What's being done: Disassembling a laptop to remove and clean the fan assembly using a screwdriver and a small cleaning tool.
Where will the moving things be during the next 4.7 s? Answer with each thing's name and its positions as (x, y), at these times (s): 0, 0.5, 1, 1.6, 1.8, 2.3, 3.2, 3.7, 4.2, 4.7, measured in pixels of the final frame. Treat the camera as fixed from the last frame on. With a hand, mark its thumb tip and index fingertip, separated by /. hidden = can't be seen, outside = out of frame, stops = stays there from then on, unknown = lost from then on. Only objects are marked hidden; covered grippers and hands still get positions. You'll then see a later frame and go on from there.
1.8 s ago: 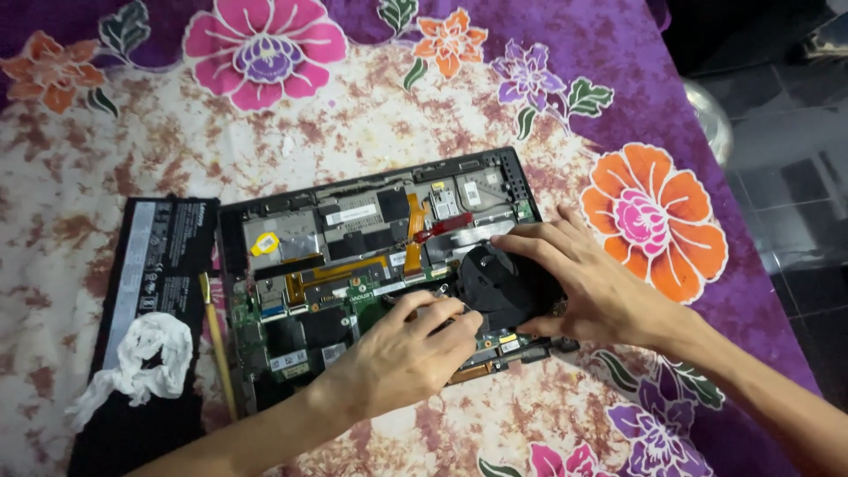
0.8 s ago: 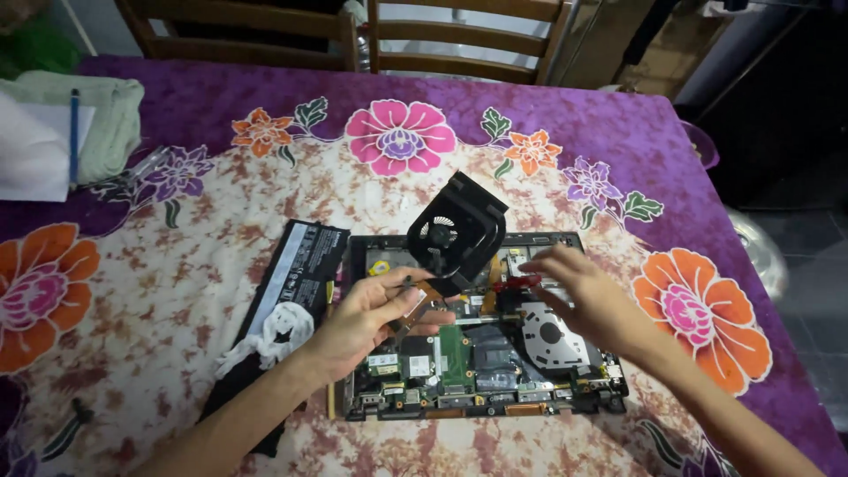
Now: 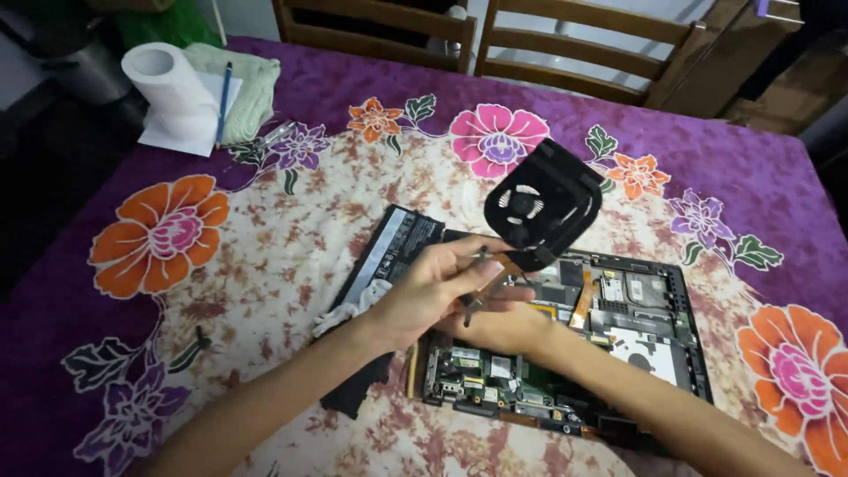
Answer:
black and copper laptop fan assembly: (541, 212) (562, 222) (563, 216) (575, 217) (576, 217) (578, 222) (583, 230) (590, 240) (588, 256) (576, 267)
red-handled screwdriver: (539, 307) (462, 342) (391, 374) (396, 365) hidden hidden hidden hidden hidden (401, 344)
small wooden-handled brush: (413, 358) (413, 358) (413, 358) (413, 358) (413, 358) (413, 358) (413, 358) (421, 379) (411, 388) (583, 428)
left hand: (498, 268)/(517, 254) (518, 275)/(535, 263) (520, 267)/(539, 257) (528, 265)/(549, 256) (528, 273)/(544, 260) (532, 275)/(550, 265) (535, 280)/(551, 271) (541, 286)/(556, 278) (539, 300)/(558, 291) (548, 328)/(559, 307)
right hand: (462, 302)/(443, 305) (413, 365)/(428, 374) (410, 368)/(412, 360) (402, 396)/(400, 355) (388, 418)/(392, 364) (390, 406)/(395, 376) (432, 354)/(436, 362) (429, 372)/(404, 368) (434, 379)/(417, 386) (595, 473)/(573, 445)

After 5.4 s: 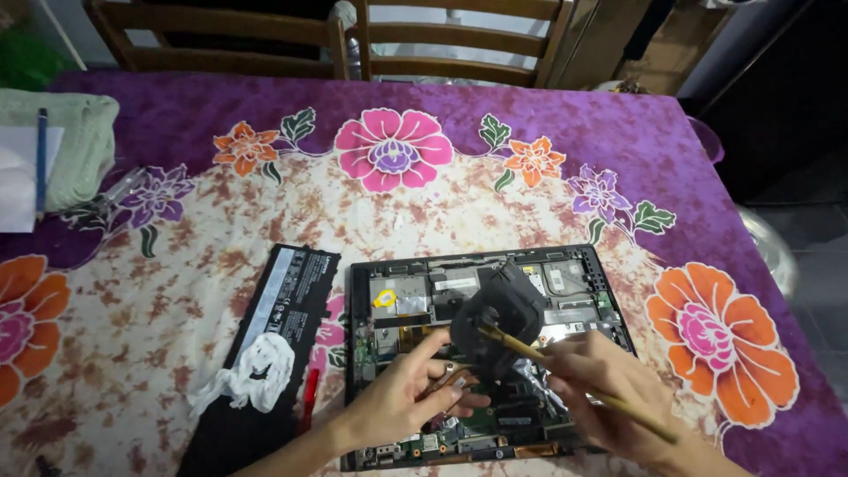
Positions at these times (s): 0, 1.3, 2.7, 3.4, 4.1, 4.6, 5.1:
black and copper laptop fan assembly: (497, 325) (511, 349) (513, 423) (517, 450) (512, 446) (512, 449) (500, 450)
small wooden-handled brush: (572, 382) (583, 396) outside outside outside outside outside
left hand: (466, 389)/(478, 345) (465, 409)/(486, 368) outside/(494, 444) outside/(472, 447) outside/(463, 448) outside/(463, 449) outside/(456, 457)
right hand: (557, 384)/(554, 374) (554, 396)/(558, 384) outside outside outside outside outside

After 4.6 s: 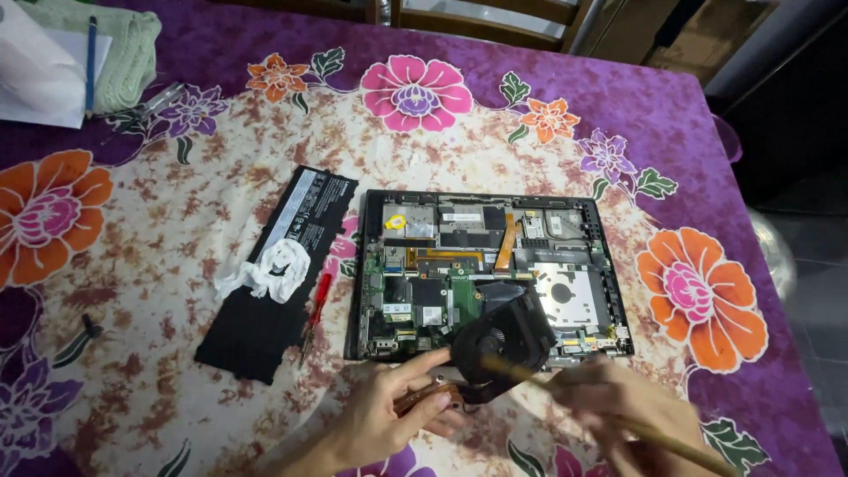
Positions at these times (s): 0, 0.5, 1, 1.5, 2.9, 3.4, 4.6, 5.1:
black and copper laptop fan assembly: (500, 348) (488, 348) (490, 343) (488, 348) (471, 294) (469, 315) stops
small wooden-handled brush: (603, 415) (679, 379) (590, 404) (600, 393) (611, 287) (570, 355) (566, 341) (564, 357)
left hand: (446, 400)/(455, 348) (432, 384)/(449, 347) (432, 379)/(465, 366) (441, 388)/(466, 371) (448, 339)/(456, 329) (441, 363)/(427, 324) (445, 360)/(449, 349) (442, 366)/(426, 324)
right hand: (588, 411)/(567, 426) (670, 380)/(646, 365) (576, 402)/(555, 399) (564, 392)/(549, 398) (610, 279)/(577, 260) (544, 352)/(527, 356) (548, 341)/(536, 349) (548, 354)/(536, 358)

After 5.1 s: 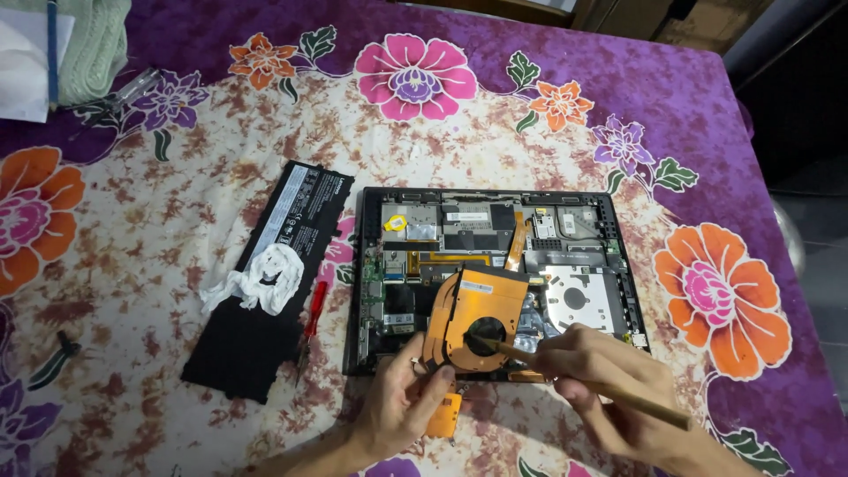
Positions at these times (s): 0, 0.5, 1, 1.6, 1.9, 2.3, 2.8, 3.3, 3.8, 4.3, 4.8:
small wooden-handled brush: (583, 382) (581, 396) (602, 407) (574, 412) (574, 414) (570, 403) (575, 408) (567, 403) (577, 406) (576, 404) (581, 409)
right hand: (566, 380)/(551, 381) (570, 396)/(562, 398) (579, 407)/(549, 393) (554, 414)/(524, 385) (542, 412)/(532, 383) (538, 407)/(527, 380) (565, 413)/(540, 389) (546, 414)/(525, 381) (562, 413)/(535, 376) (552, 414)/(532, 376) (557, 419)/(540, 387)

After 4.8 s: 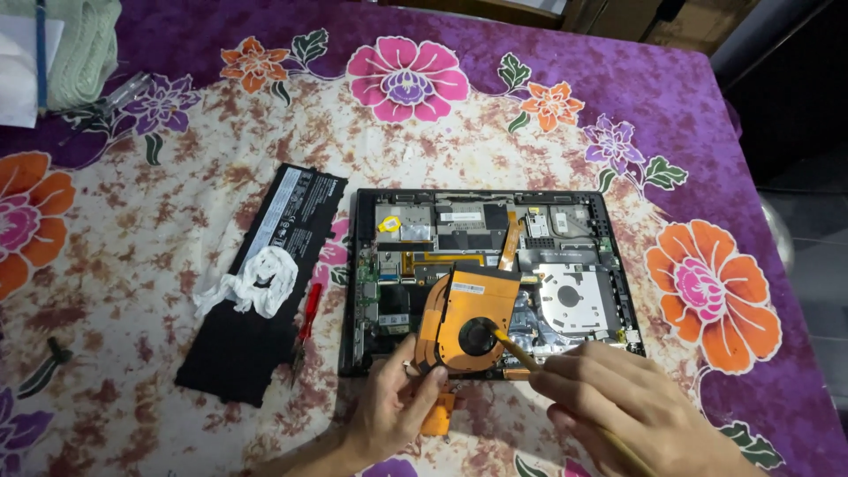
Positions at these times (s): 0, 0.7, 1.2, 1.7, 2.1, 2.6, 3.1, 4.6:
small wooden-handled brush: (575, 404) (574, 414) (573, 406) (576, 406) (587, 404) (570, 386) (578, 377) (589, 341)
left hand: (435, 378)/(421, 332) (442, 374)/(444, 358) (440, 372)/(449, 353) (436, 374)/(446, 347) (439, 370)/(449, 343) (434, 368)/(414, 326) (440, 370)/(445, 349) (442, 366)/(451, 334)
right hand: (551, 414)/(534, 383) (555, 421)/(536, 396) (557, 412)/(521, 389) (556, 409)/(533, 379) (563, 401)/(537, 390) (541, 385)/(524, 355) (549, 375)/(527, 357) (564, 340)/(530, 333)

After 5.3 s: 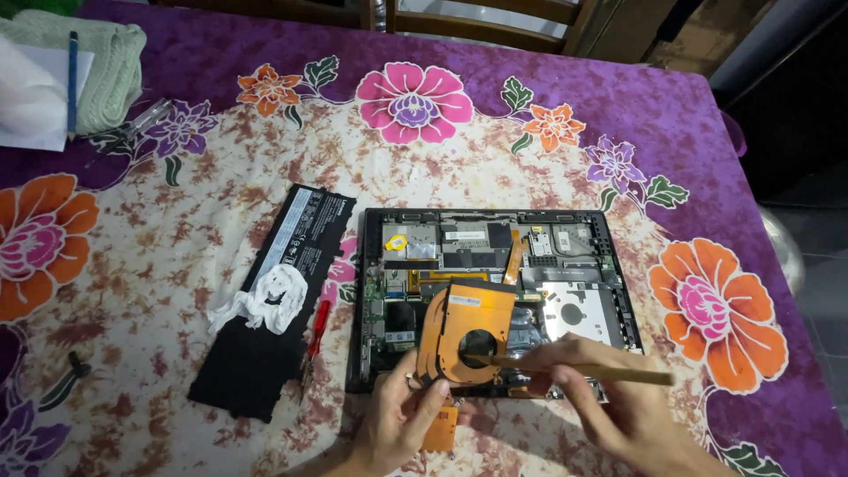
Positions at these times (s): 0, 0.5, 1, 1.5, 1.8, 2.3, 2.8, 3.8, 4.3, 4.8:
small wooden-handled brush: (575, 370) (598, 365) (588, 389) (570, 418) (567, 423) (568, 419) (568, 410) (585, 403) (570, 406) (591, 397)
left hand: (445, 385)/(454, 367) (447, 388)/(454, 379) (444, 388)/(433, 353) (443, 385)/(426, 344) (444, 387)/(442, 352) (442, 388)/(431, 346) (441, 386)/(440, 358) (444, 373)/(446, 340) (438, 376)/(432, 347) (441, 377)/(432, 350)
right hand: (559, 366)/(524, 359) (578, 363)/(546, 355) (564, 386)/(546, 392) (551, 433)/(536, 412) (557, 429)/(537, 416) (553, 421)/(526, 398) (558, 417)/(529, 381) (557, 400)/(544, 373) (541, 399)/(525, 376) (565, 391)/(547, 380)

